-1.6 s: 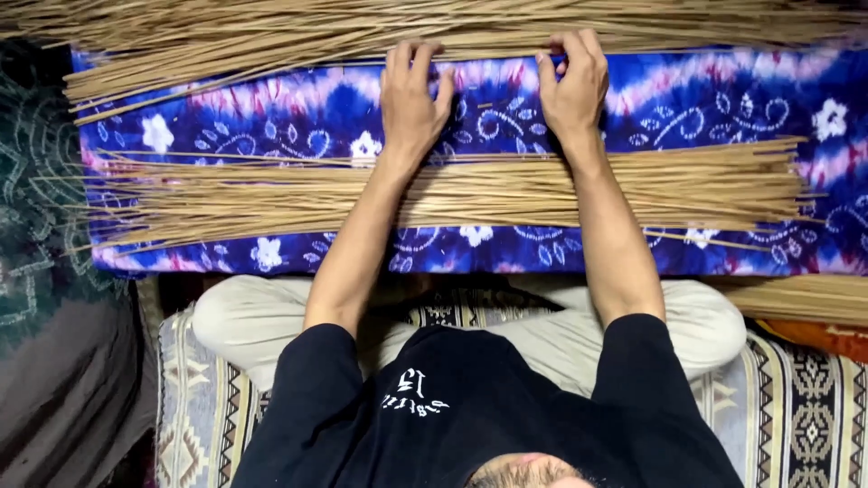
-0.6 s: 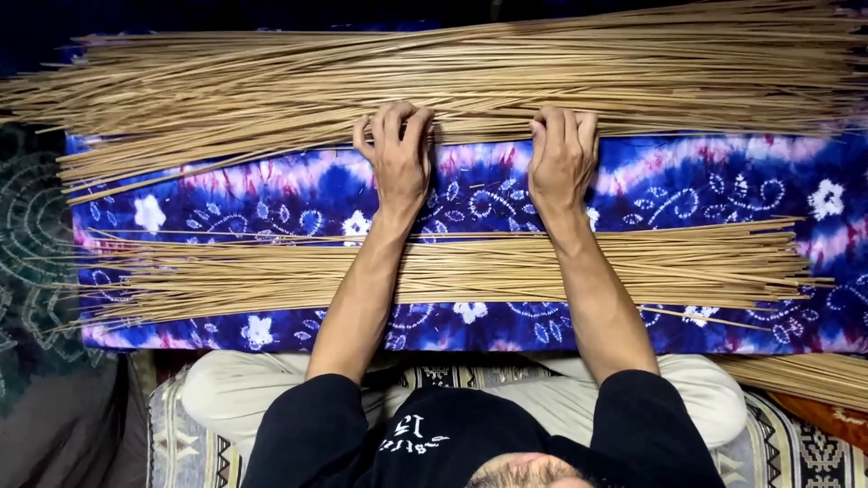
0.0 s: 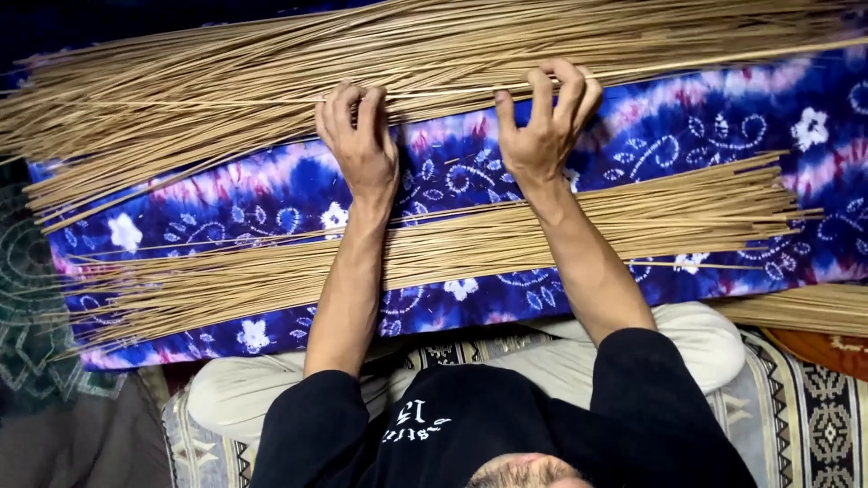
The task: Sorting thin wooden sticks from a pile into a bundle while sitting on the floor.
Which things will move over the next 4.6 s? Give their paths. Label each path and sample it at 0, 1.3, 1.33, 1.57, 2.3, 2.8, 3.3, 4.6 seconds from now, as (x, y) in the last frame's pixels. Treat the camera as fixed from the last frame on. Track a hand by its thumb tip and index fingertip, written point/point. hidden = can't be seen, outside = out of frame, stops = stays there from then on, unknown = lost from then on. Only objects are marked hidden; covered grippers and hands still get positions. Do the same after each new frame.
thin wooden stick: (458, 91) (454, 245) (452, 245) (449, 239) hidden hidden hidden hidden
thin wooden stick: hidden hidden hidden hidden hidden hidden (462, 97) (431, 116)
left hand: (383, 102)/(382, 89) (372, 252)/(374, 249) (373, 255)/(375, 253) (381, 252)/(380, 253) (418, 131)/(408, 109) (404, 116)/(400, 100) (389, 104)/(381, 92) (376, 126)/(369, 117)
right hand: (502, 84)/(522, 76) (534, 238)/(534, 232) (534, 241)/(532, 237) (525, 240)/(521, 236) (502, 121)/(502, 106) (490, 97)/(487, 94) (499, 96)/(499, 89) (492, 113)/(502, 107)

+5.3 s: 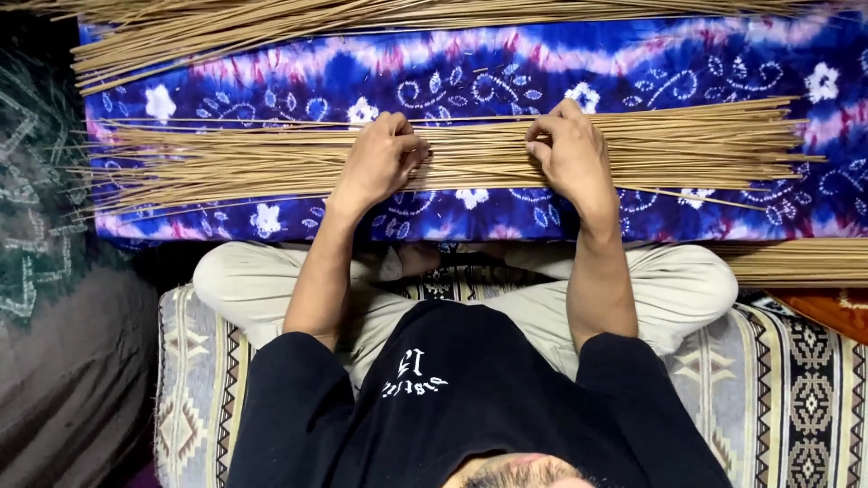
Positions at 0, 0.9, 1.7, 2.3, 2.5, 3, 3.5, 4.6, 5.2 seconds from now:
thin wooden stick: hidden hidden hidden outside outside outside outside (458, 136) hidden
left hand: (419, 155)/(416, 161) (440, 23)/outside outside outside outside outside outside (406, 140)/(399, 143) (430, 72)/(414, 62)
right hand: (533, 146)/(531, 144) (523, 17)/(526, 6) outside outside outside outside outside (518, 145)/(519, 141) (522, 51)/(525, 52)

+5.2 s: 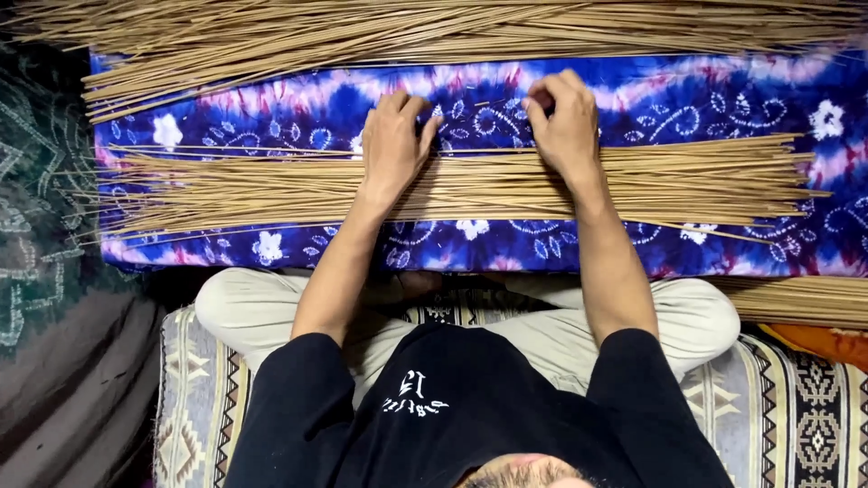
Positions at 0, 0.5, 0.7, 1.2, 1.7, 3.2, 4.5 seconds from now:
thin wooden stick: hidden hidden hidden (490, 20) (491, 14) (482, 171) hidden
left hand: (440, 116)/(424, 106) (420, 35)/(417, 18) (423, 33)/(416, 24) (413, 36)/(410, 22) (402, 22)/(405, 7) (420, 182)/(425, 181) (445, 67)/(441, 58)
right hand: (529, 99)/(532, 99) (539, 27)/(539, 5) (539, 29)/(539, 3) (555, 14)/(550, 7) (564, 2)/(575, 4) (546, 181)/(546, 172) (552, 40)/(550, 39)

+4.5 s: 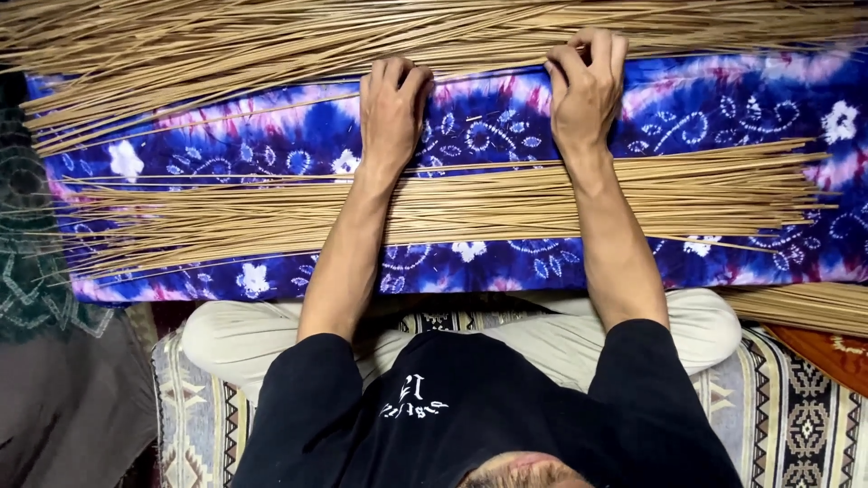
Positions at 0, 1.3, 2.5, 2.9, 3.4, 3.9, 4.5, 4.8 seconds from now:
thin wooden stick: (488, 65) (469, 52) (463, 197) hidden hidden hidden hidden hidden
thin wooden stick: hidden hidden hidden hidden hidden (471, 35) (460, 33) (452, 37)
left hand: (434, 85)/(429, 74) (399, 62)/(400, 42) (393, 204)/(390, 203) (407, 142)/(395, 140) (410, 66)/(401, 54) (399, 53)/(394, 49) (378, 51)/(392, 34) (374, 46)/(384, 28)
right hand: (549, 55)/(547, 55) (557, 46)/(569, 38) (531, 201)/(535, 194) (536, 118)/(539, 117) (526, 35)/(523, 36) (540, 24)/(541, 18) (549, 20)/(555, 32) (537, 23)/(543, 19)

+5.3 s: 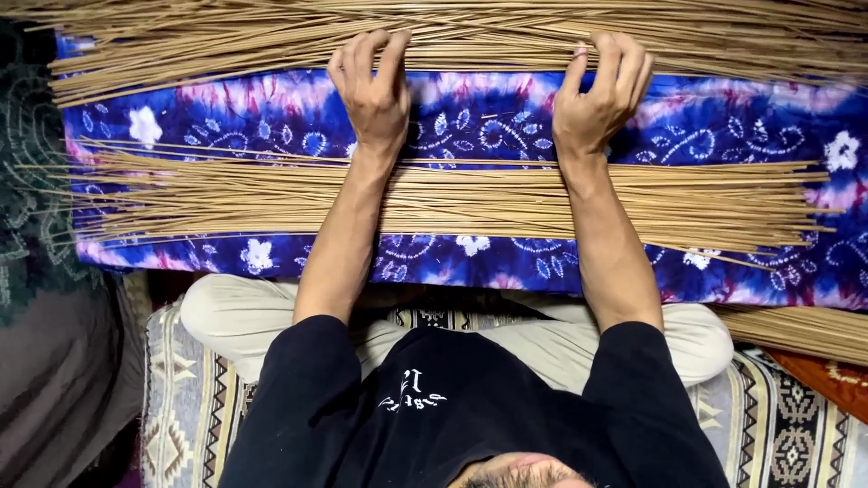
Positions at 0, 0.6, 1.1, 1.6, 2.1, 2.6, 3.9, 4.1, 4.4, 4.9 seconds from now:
thin wooden stick: (488, 43) (497, 51) (487, 170) (485, 184) hidden hidden hidden hidden hidden hidden
left hand: (398, 49)/(406, 29) (407, 56)/(408, 45) (440, 171)/(444, 163) (444, 187)/(440, 180) (446, 50)/(439, 32) (437, 26)/(435, 14) (427, 23)/(423, 10) stops
right hand: (585, 43)/(588, 35) (583, 59)/(579, 57) (532, 165)/(537, 163) (527, 186)/(531, 186) (561, 47)/(561, 41) (568, 24)/(565, 22) (568, 31)/(569, 24) stops

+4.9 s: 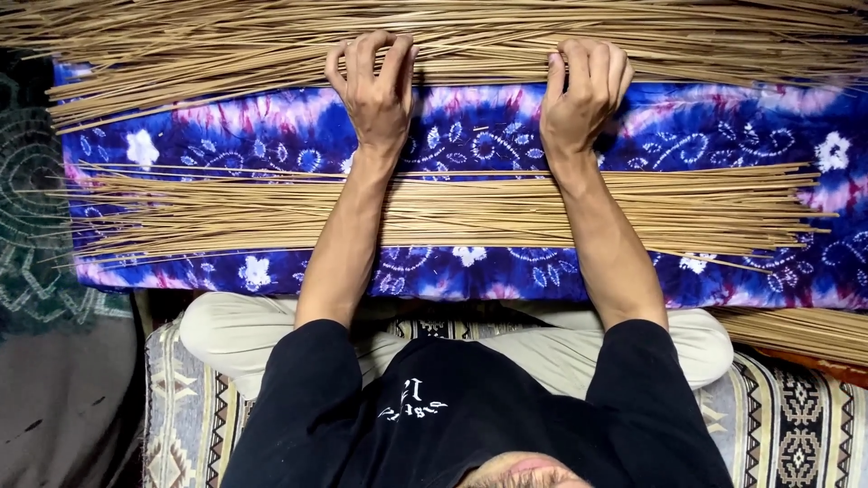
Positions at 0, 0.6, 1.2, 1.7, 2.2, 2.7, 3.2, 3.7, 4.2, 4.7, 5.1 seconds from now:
thin wooden stick: (481, 49) (485, 57) (478, 155) (465, 172) hidden hidden hidden hidden hidden hidden hidden
thin wooden stick: hidden hidden hidden hidden hidden hidden (485, 37) (474, 47) (484, 51) (504, 55) (517, 59)
left hand: (415, 46)/(410, 34) (409, 56)/(401, 47) (402, 148)/(415, 136) (389, 180)/(404, 170) (419, 123)/(415, 110) (419, 42)/(415, 32) (420, 56)/(420, 39) (398, 59)/(404, 47) (384, 53)/(394, 35) (397, 73)/(405, 55) (413, 87)/(410, 63)
right hand: (555, 46)/(557, 41) (558, 58)/(563, 56) (555, 163)/(542, 157) (528, 179)/(533, 179) (537, 118)/(541, 107) (532, 44)/(534, 31) (551, 39)/(554, 24) (533, 41)/(541, 28) (593, 52)/(590, 35) (556, 65)/(560, 46) (558, 62)/(581, 56)

